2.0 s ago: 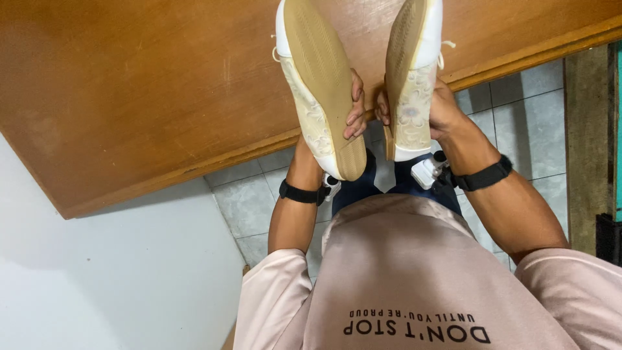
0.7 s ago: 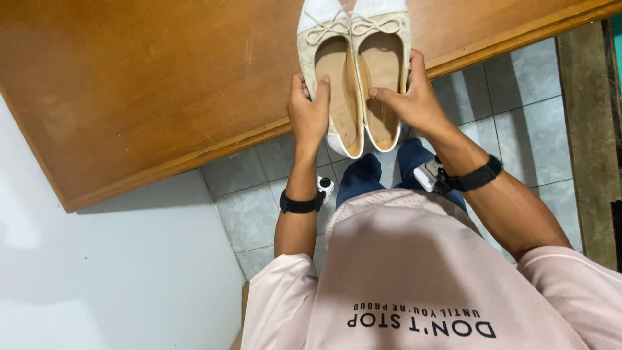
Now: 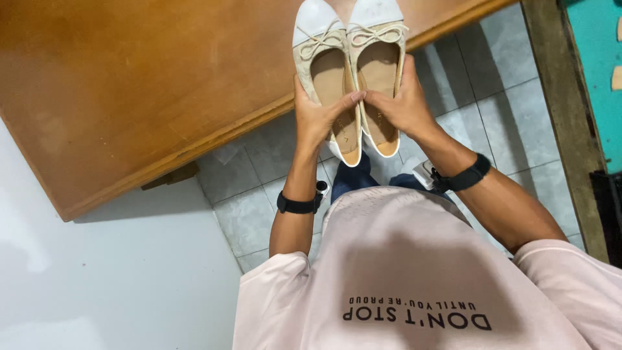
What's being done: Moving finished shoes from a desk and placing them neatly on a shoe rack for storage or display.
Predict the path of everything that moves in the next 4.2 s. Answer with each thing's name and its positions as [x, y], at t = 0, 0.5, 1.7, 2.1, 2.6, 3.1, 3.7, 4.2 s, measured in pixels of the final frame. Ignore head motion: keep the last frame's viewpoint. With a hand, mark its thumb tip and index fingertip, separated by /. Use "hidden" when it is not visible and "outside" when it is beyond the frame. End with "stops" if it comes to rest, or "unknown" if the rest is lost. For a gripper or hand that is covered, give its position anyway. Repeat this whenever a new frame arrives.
cream ballet flat with bow (left shoe): [327, 80] [390, 121] [541, 56] outside outside outside outside outside
cream ballet flat with bow (right shoe): [377, 72] [432, 106] [577, 75] outside outside outside outside outside
left hand: [357, 94]/[322, 66] [398, 123]/[367, 93] [479, 82]/[490, 41] [573, 107]/[590, 49] outside outside outside outside
right hand: [363, 92]/[386, 60] [431, 129]/[433, 90] [520, 123]/[558, 77] [600, 147]/[621, 128] outside outside outside outside

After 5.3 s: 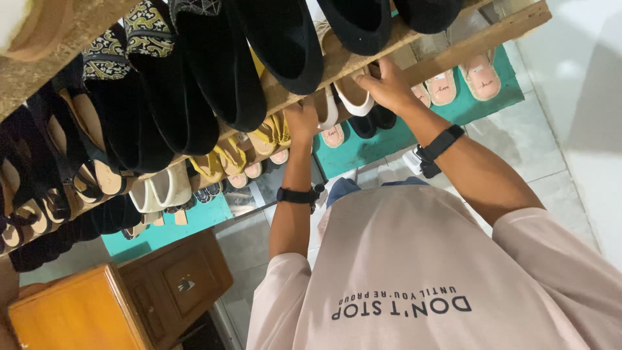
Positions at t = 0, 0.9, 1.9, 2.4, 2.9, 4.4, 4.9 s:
cream ballet flat with bow (left shoe): [324, 97] [323, 105] [261, 153] hidden hidden hidden hidden
cream ballet flat with bow (right shoe): [352, 86] [346, 91] [277, 147] hidden hidden hidden hidden
left hand: [308, 97]/[307, 97] [313, 106]/[306, 100] [211, 238]/[210, 228] outside outside outside outside
right hand: [359, 80]/[365, 65] [352, 85]/[357, 64] [253, 182]/[245, 180] [163, 309]/[160, 312] outside outside outside

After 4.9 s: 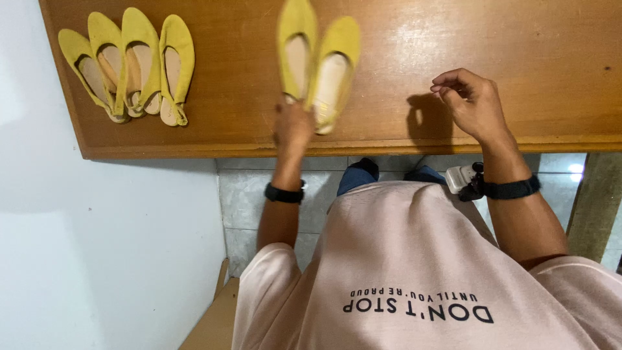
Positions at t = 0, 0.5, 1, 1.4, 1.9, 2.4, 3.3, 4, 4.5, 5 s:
yellow slingback flat: [296, 49] [398, 67] [411, 71] [460, 96] [442, 84] [435, 85] [439, 85] outside outside outside
yellow slingback flat: [334, 73] [432, 79] [483, 68] [441, 67] [395, 78] [396, 75] [399, 77] outside outside outside
left hand: [314, 108]/[304, 105] [394, 105]/[379, 106] [403, 99]/[381, 73] [381, 87]/[384, 86] [390, 102]/[369, 93] [387, 104]/[375, 89] [398, 114]/[380, 93] [579, 237]/[603, 202] outside outside
right hand: [445, 86]/[436, 82] [433, 110]/[455, 97] [476, 90]/[478, 88] [452, 88]/[448, 87] [449, 97]/[463, 86] [441, 111]/[448, 102] [427, 107]/[452, 92] outside outside outside

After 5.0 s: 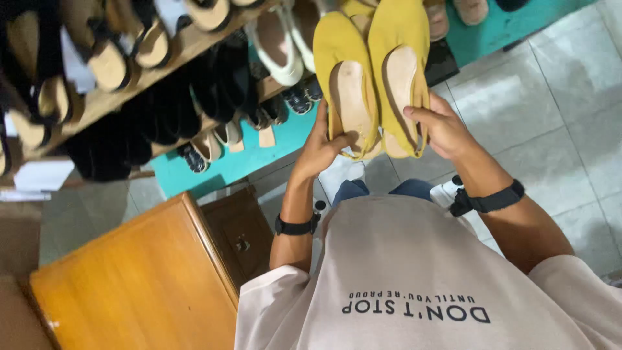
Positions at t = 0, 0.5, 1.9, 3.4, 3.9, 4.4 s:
yellow slingback flat: [400, 73] outside outside outside outside hidden
yellow slingback flat: [347, 86] outside outside outside outside hidden
left hand: [350, 138]/[332, 91] [504, 33]/outside outside outside outside [445, 93]/[446, 79]
right hand: [408, 115]/[400, 91] [580, 14]/[571, 6] outside outside outside outside

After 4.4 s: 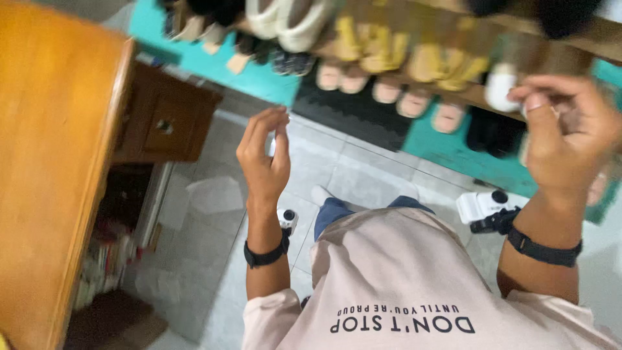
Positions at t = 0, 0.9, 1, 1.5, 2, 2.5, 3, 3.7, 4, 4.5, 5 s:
black loafer with patterned toe (right shoe): hidden hidden hidden hidden outside outside outside outside outside [13, 213] [34, 189]
black loafer with patterned toe (left shoe): hidden hidden hidden hidden outside outside outside outside outside outside [23, 214]
left hand: [278, 127]/[282, 118] [53, 283]/[53, 279] [38, 287]/[37, 283] outside outside outside outside outside [13, 265]/[1, 269] [32, 250]/[18, 248] [57, 229]/[41, 227]
right hand: [531, 93]/[536, 81] [85, 142]/[80, 141] [59, 149]/[54, 147] [5, 203]/[5, 203] outside outside outside outside [0, 242]/outside [33, 223]/[26, 206] [50, 191]/[46, 180]

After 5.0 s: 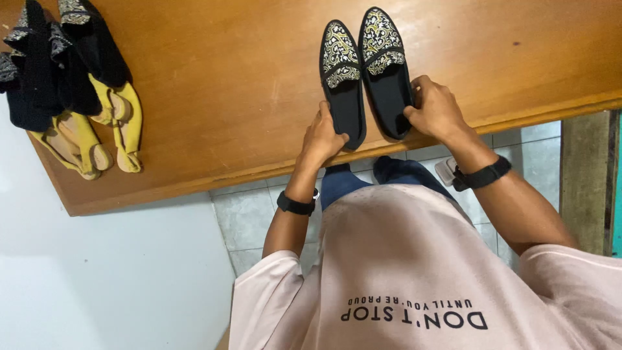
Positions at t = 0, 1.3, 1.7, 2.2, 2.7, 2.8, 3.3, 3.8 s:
black loafer with patterned toe (right shoe): [385, 73] [423, 81] [417, 82] [399, 85] [507, 179] [542, 218] outside outside
black loafer with patterned toe (left shoe): [342, 84] [379, 93] [373, 93] [355, 93] [448, 170] [490, 200] outside outside
left hand: [346, 136]/[326, 105] [368, 124]/[361, 111] [365, 119]/[352, 107] [348, 122]/[339, 112] [438, 201]/[424, 175] [468, 229]/[458, 201] outside/[621, 347] outside
right hand: [407, 109]/[414, 88] [432, 120]/[441, 100] [424, 118]/[441, 92] [405, 130]/[417, 97] [468, 226]/[512, 197] [492, 257]/[541, 234] outside outside

